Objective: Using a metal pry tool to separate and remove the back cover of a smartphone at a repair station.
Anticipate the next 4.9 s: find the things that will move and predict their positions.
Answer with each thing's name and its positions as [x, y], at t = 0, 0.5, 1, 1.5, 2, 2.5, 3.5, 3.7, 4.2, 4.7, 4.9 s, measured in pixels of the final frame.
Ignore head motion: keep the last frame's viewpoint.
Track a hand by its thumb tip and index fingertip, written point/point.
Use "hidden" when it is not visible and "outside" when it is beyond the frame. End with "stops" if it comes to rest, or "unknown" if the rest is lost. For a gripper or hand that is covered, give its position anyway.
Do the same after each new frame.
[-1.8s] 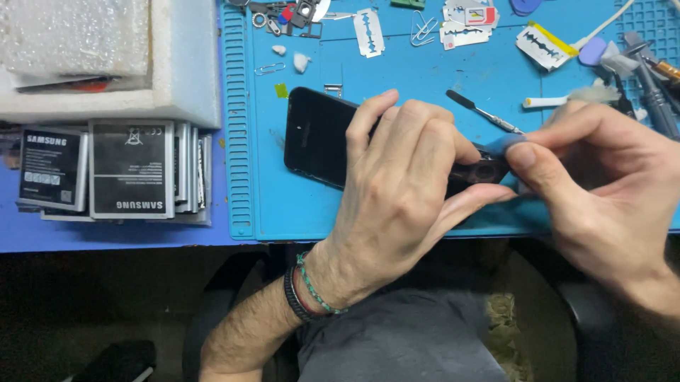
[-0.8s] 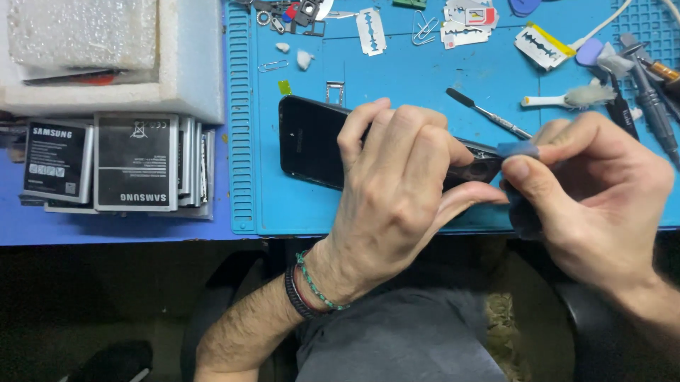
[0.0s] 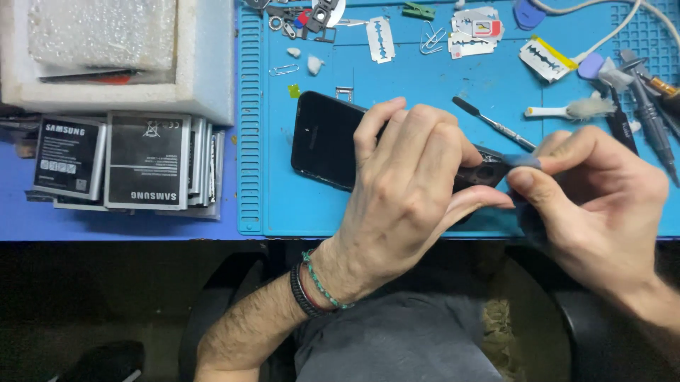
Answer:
thin blue plastic pry sheet: [525, 183] [519, 173] [528, 193] [518, 184] [506, 157] [513, 173] [516, 176] [515, 175] [516, 185] [509, 179] [510, 176]
left hand: [518, 196]/[462, 160] [519, 193]/[463, 160] [517, 199]/[458, 162] [513, 192]/[452, 151] [513, 189]/[454, 153] [512, 188]/[454, 149] [513, 194]/[453, 155] stops
right hand: [515, 163]/[543, 174] [512, 155]/[540, 167] [506, 173]/[538, 180] [522, 173]/[519, 164] [515, 143]/[540, 140] [513, 166]/[539, 153] [515, 164]/[540, 169] [516, 162]/[539, 173] [514, 167]/[534, 177] stops

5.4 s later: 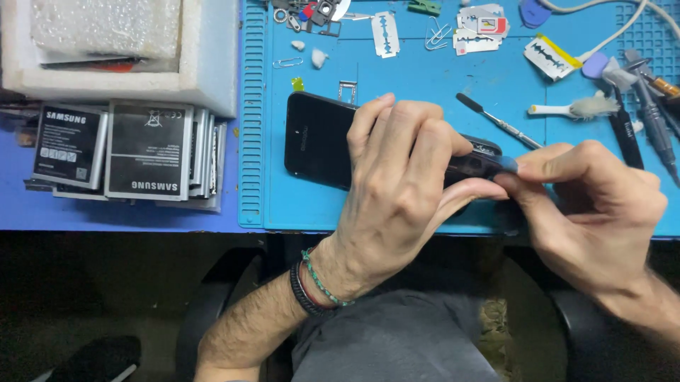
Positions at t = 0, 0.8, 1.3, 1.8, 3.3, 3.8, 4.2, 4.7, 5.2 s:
black smartphone body: [394, 150] [395, 158] [395, 157] [502, 119] [429, 179] [440, 179] [448, 177] [439, 179] [435, 177]
dark Motorola back cover: [393, 154] [391, 166] [391, 169] [520, 120] [435, 177] [448, 175] [448, 170] [439, 170] [434, 167]
thin blue plastic pry sheet: [507, 183] [550, 175] [534, 176] [676, 139] [561, 212] [564, 207] [558, 220] [493, 197] [492, 195]
left hand: [511, 190]/[456, 152] [502, 194]/[459, 149] [432, 216]/[477, 145] [592, 167]/[578, 3] [446, 216]/[485, 184] [461, 184]/[480, 179] [463, 175]/[448, 185] [447, 184]/[446, 184] [446, 172]/[450, 175]
right hand: [506, 171]/[531, 176] [556, 174]/[578, 166] [541, 174]/[561, 168] outside [569, 205]/[579, 198] [568, 196]/[563, 205] [577, 244]/[578, 219] [535, 234]/[499, 204] [541, 228]/[499, 201]

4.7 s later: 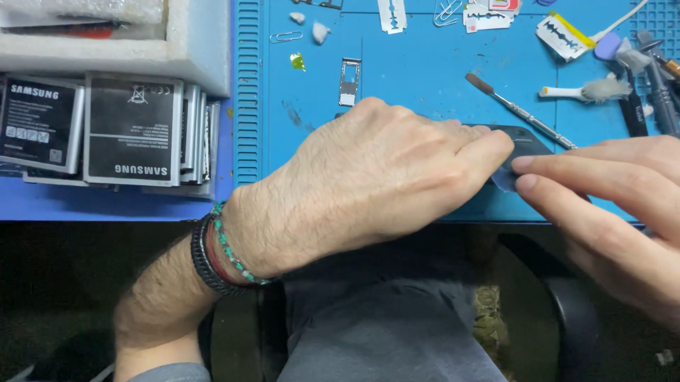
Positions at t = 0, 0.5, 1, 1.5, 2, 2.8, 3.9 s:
black smartphone body: [452, 159] [447, 157] [447, 157] [450, 156] [447, 156] [458, 151] [474, 147]
dark Motorola back cover: [452, 150] [446, 146] [447, 147] [450, 143] [447, 145] [459, 134] [477, 130]
thin blue plastic pry sheet: [509, 178] [506, 176] [505, 171] [513, 180] [500, 174] [577, 184] [574, 186]
left hand: [460, 164]/[459, 165] [459, 152]/[463, 155] [459, 152]/[463, 153] [442, 143]/[462, 144] [454, 150]/[456, 151] [450, 137]/[464, 142] [463, 127]/[468, 150]
right hand: [552, 216]/[515, 185] [556, 210]/[515, 182] [504, 194]/[500, 185] [544, 220]/[523, 173] [532, 212]/[506, 177] [602, 224]/[589, 184] [605, 223]/[602, 183]

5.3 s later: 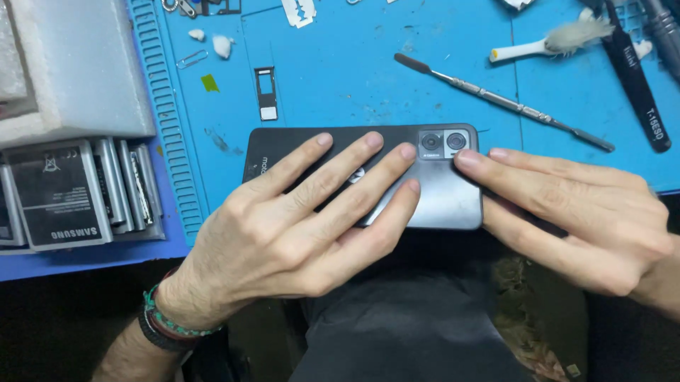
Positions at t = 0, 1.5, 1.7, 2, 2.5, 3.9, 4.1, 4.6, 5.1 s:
black smartphone body: [361, 179] [347, 192] [348, 183] [349, 183] [341, 181] [345, 180] [343, 179] [347, 179] [349, 180]
dark Motorola back cover: [361, 177] [343, 176] [339, 155] [343, 156] [336, 155] [343, 152] [342, 149] [347, 148] [350, 143]
thin blue plastic pry sheet: hidden [511, 188] [563, 214] [523, 229] [503, 204] [489, 187] [475, 189] [497, 185] [488, 166]
left hand: [404, 215]/[413, 188] [451, 190]/[450, 192] [426, 160]/[421, 198] [423, 175]/[434, 197] [458, 180]/[420, 187] [465, 154]/[421, 179] [467, 148]/[420, 173] [474, 137]/[425, 165] [475, 118]/[436, 149]
right hand: [493, 220]/[480, 191] [546, 231]/[532, 187] [602, 249]/[600, 208] [553, 272]/[545, 224] [557, 247]/[533, 198] [551, 215]/[501, 176] [538, 213]/[490, 174] [550, 192]/[530, 176] [534, 188]/[518, 152]

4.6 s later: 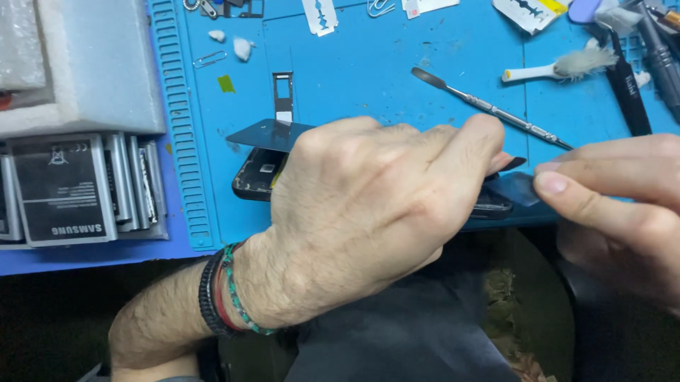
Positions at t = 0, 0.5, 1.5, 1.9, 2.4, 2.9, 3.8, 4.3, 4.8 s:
black smartphone body: [373, 177] [375, 177] [374, 173] [377, 172] [377, 181] [363, 189] [365, 192] [351, 157] [355, 152]
dark Motorola back cover: [375, 146] [378, 141] [376, 135] [378, 134] [380, 146] [362, 185] [365, 186] [361, 126] [366, 112]
thin blue plastic pry sheet: [518, 189] [514, 171] [519, 175] [521, 173] [557, 170] [500, 212] [606, 113] stops
metal pry tool: [510, 118] [510, 118] [510, 118] [510, 118] [510, 118] [510, 118] [520, 122] [642, 170] [604, 215]
left hand: [504, 141]/[452, 166] [507, 122]/[464, 151] [503, 116]/[464, 135] [504, 111]/[467, 134] [517, 133]/[470, 156] [452, 236]/[454, 221] [451, 189]/[457, 157] [442, 146]/[430, 155] [432, 129]/[439, 142]
right hand: [561, 199]/[545, 182] [546, 195]/[536, 159] [560, 185]/[549, 162] [559, 190]/[549, 160] [588, 190]/[583, 162] [526, 237]/[504, 201] [546, 127]/[559, 118] [654, 146]/[587, 150] [613, 235]/[568, 198]

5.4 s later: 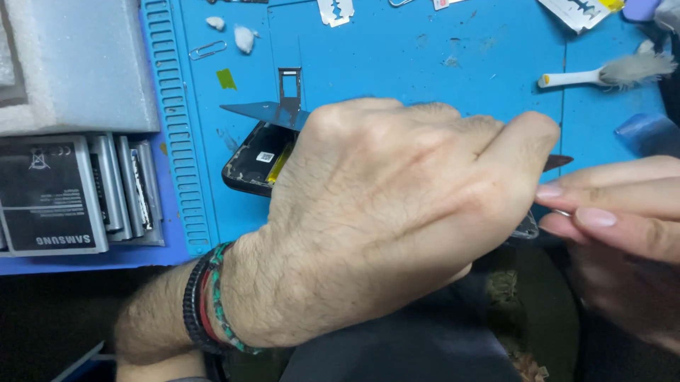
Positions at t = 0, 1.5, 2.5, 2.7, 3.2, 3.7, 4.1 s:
black smartphone body: [380, 179] [380, 183] [382, 182] [384, 190] [381, 192] [383, 197] [384, 200]
metal pry tool: [606, 226] [604, 216] [615, 231] [629, 228] [632, 229] [646, 247] [655, 239]
left hand: [490, 153]/[486, 178] [471, 157]/[486, 172] [451, 162]/[502, 144] [453, 156]/[492, 159] [457, 151]/[507, 144] [466, 138]/[516, 136] [474, 146]/[520, 140]
right hand: [551, 232]/[587, 217] [575, 198]/[579, 204] [558, 202]/[587, 219] [593, 204]/[579, 202] [586, 189]/[586, 206] [569, 198]/[598, 212] [564, 177]/[589, 205]

